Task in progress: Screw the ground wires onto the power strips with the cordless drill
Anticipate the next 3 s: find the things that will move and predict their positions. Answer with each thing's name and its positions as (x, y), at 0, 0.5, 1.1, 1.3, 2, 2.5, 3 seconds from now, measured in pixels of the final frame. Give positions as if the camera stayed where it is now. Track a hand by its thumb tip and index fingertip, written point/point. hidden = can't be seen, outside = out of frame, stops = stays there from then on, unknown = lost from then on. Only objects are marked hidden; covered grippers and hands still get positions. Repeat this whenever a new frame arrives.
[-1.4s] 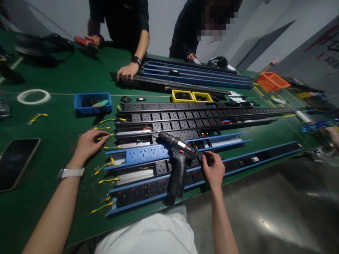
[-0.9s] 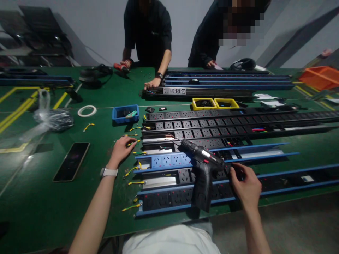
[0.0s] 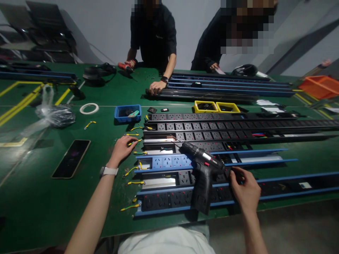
right hand: (232, 172)/(233, 168) (233, 173)/(233, 169) (233, 173)/(233, 170) (233, 173)/(233, 169) (234, 173)/(233, 170) (236, 173)/(235, 171) (196, 178)/(212, 175)

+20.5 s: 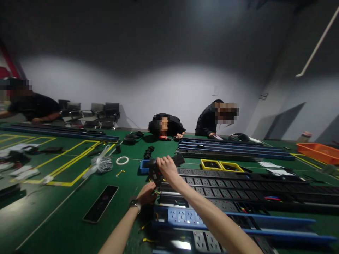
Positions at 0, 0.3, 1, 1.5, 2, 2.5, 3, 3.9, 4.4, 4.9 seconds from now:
black cordless drill: (158, 167) (160, 165) (166, 167) (168, 174) (171, 172) (175, 169) (168, 174) (167, 170) (164, 167) (165, 164)
right hand: (162, 166)/(159, 163) (163, 164)/(159, 161) (167, 165)/(165, 162) (168, 172)/(166, 167) (170, 169)/(168, 166) (175, 168)/(173, 166) (167, 172)/(167, 167) (166, 169)/(165, 166) (166, 164)/(163, 163) (168, 162)/(165, 162)

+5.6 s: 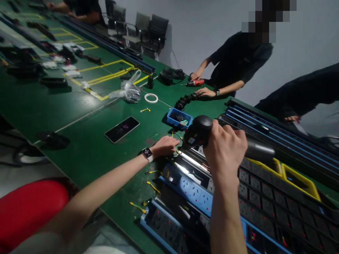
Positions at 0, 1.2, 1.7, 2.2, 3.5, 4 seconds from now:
black cordless drill: (211, 135) (215, 136) (212, 162) (304, 213) (235, 187) (238, 186)
left hand: (173, 147)/(175, 146) (175, 152)/(175, 150) (178, 155)/(174, 151) stops
right hand: (216, 133)/(211, 130) (216, 136)/(214, 130) (211, 171)/(222, 166) (288, 217)/(294, 211) (250, 193)/(248, 182) (251, 194)/(248, 182)

